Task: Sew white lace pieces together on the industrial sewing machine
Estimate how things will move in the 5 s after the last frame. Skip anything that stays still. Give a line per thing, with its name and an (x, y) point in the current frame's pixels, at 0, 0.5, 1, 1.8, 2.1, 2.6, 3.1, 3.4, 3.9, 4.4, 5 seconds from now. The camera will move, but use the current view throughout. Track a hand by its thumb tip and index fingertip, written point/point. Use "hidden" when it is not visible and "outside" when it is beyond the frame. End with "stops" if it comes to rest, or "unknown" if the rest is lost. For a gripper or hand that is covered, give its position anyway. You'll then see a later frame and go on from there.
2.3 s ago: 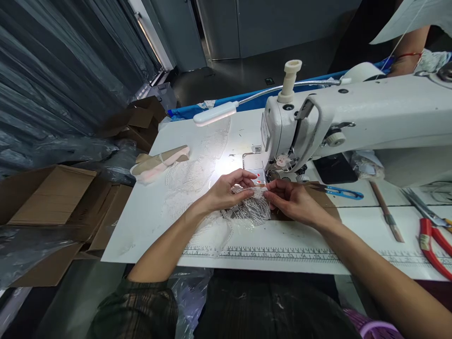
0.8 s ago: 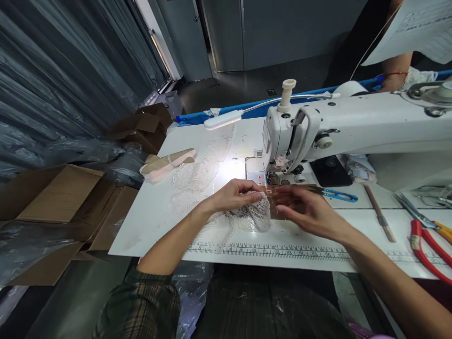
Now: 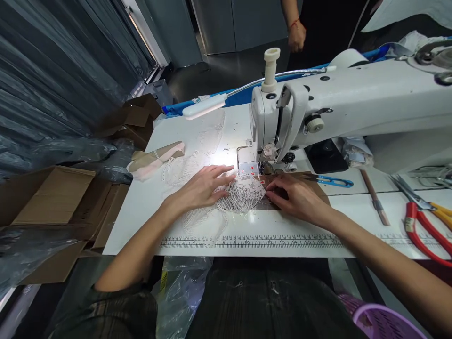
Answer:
white lace piece: (244, 194) (252, 192) (245, 192) (224, 188) (224, 189) (225, 188) (254, 197) (288, 205) (305, 193) stops
white lace piece: (205, 224) (205, 224) (205, 224) (205, 224) (205, 224) (205, 224) (205, 224) (208, 224) (238, 204) (239, 203) (243, 206)
left hand: (230, 195)/(240, 182) (250, 204)/(250, 195) (248, 193)/(245, 199) (220, 165)/(221, 173) (222, 169)/(225, 172) (218, 169)/(220, 174) (208, 177)/(213, 177) (217, 212)/(219, 211) (232, 191)/(236, 181) (244, 188)/(248, 174) (241, 190)/(244, 191)
right hand: (268, 195)/(268, 195) (259, 186)/(260, 188) (251, 185)/(254, 179) (222, 167)/(225, 174) (223, 166)/(226, 173) (232, 168)/(230, 163) (258, 194)/(260, 190) (294, 195)/(294, 183) (253, 199)/(252, 190) (243, 190)/(246, 180) (247, 187)/(244, 181)

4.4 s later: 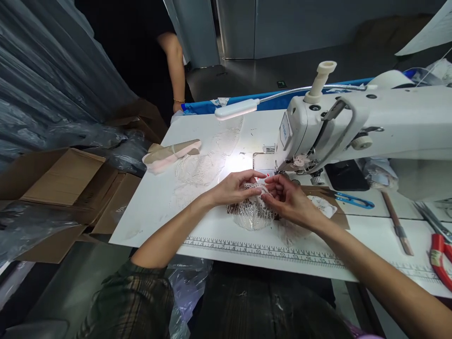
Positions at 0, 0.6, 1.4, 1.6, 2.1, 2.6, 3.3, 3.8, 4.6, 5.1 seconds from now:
white lace piece: (253, 209) (258, 213) (254, 215) (253, 215) (255, 219) (256, 220) (252, 222) (252, 209) (254, 206) (259, 207)
left hand: (263, 194)/(268, 180) (262, 196)/(264, 197) (264, 207)/(267, 201) (264, 206)/(267, 204) (262, 209)/(263, 209) (263, 212)/(261, 212) (261, 224)/(266, 226) (283, 251)/(261, 225) (266, 219)/(267, 219) (262, 216)/(260, 212)
right hand: (262, 196)/(264, 187) (267, 193)/(263, 187) (267, 201)/(270, 201) (265, 204)/(268, 204) (269, 204)/(264, 199) (267, 199)/(270, 204) (272, 207)/(279, 216) (276, 194)/(279, 201) (271, 206)/(274, 213) (279, 205)/(282, 211)

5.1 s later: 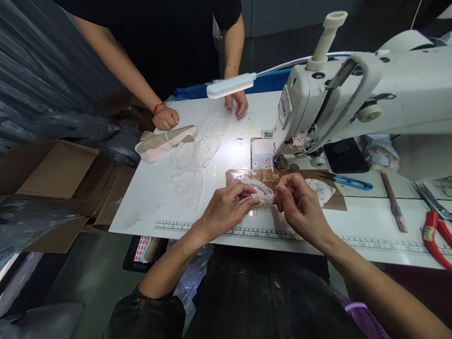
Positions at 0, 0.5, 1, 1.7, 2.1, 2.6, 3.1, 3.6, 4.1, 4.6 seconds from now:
white lace piece: (256, 193) (267, 202) (270, 201) (261, 202) (256, 198) (259, 199) (256, 197) (257, 198) stops
left hand: (259, 201)/(257, 197) (268, 210)/(265, 198) (270, 197)/(269, 190) (268, 200)/(263, 180) (264, 203)/(260, 177) (261, 209)/(261, 181) (246, 200)/(258, 177) (253, 208)/(253, 214) (253, 204)/(252, 210) (262, 214)/(257, 211)
right hand: (276, 189)/(280, 195) (292, 182)/(295, 189) (289, 181)/(290, 189) (282, 186)/(272, 192) (266, 203)/(260, 205) (274, 187)/(266, 192) (259, 205)/(257, 206) (268, 199)/(262, 198) (264, 209)/(257, 206) (270, 202)/(274, 212)

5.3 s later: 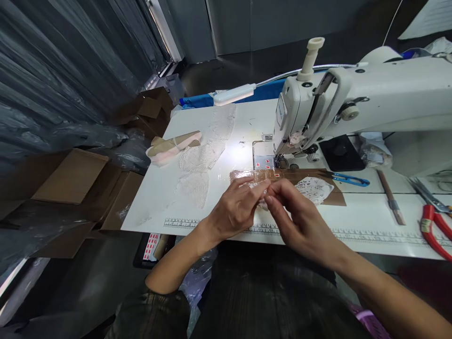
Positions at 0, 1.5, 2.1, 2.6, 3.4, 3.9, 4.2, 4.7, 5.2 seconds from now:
white lace piece: (261, 198) (251, 201) (245, 183) (239, 175) (238, 176) (239, 177) stops
left hand: (256, 197)/(269, 182) (255, 191)/(251, 174) (245, 164)/(241, 156) (237, 155)/(232, 149) (239, 158)/(233, 151) (241, 160)/(235, 151) (240, 160)/(234, 151) (242, 162)/(237, 151) (242, 165)/(241, 152)
right hand: (275, 208)/(278, 214) (258, 198)/(255, 186) (254, 168)/(251, 165) (246, 157)/(243, 152) (243, 160)/(243, 161) (246, 160)/(246, 164) (246, 161)/(244, 160) (245, 160)/(241, 165) (245, 163)/(245, 167)

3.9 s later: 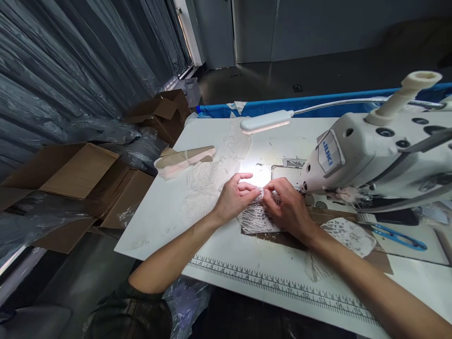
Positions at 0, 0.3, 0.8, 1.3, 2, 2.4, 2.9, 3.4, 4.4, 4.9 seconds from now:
left hand: (262, 193)/(254, 178) (260, 192)/(253, 178) (263, 196)/(256, 180) (263, 200)/(262, 182) (249, 185)/(249, 170) (262, 190)/(264, 188) (262, 196)/(261, 186) (263, 197)/(262, 187) (264, 199)/(259, 180) (263, 199)/(258, 180)

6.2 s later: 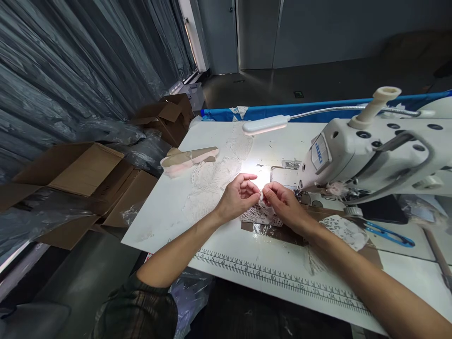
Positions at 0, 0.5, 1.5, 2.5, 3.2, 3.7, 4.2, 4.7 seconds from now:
white lace piece: (259, 211) (258, 211) (259, 212) (327, 239) (320, 258) (316, 266) (294, 252) (275, 215)
left hand: (263, 197)/(259, 181) (264, 198)/(266, 195) (258, 191)/(254, 183) (306, 222)/(300, 214) (344, 318)/(356, 310) (300, 260)/(305, 254) (303, 226)/(294, 232) (276, 193)/(273, 188)
right hand: (263, 189)/(266, 200) (263, 189)/(265, 198) (263, 194)/(259, 191) (361, 241)/(363, 235) (350, 247)/(342, 238) (325, 265)/(316, 237) (310, 256)/(319, 249) (294, 211)/(291, 206)

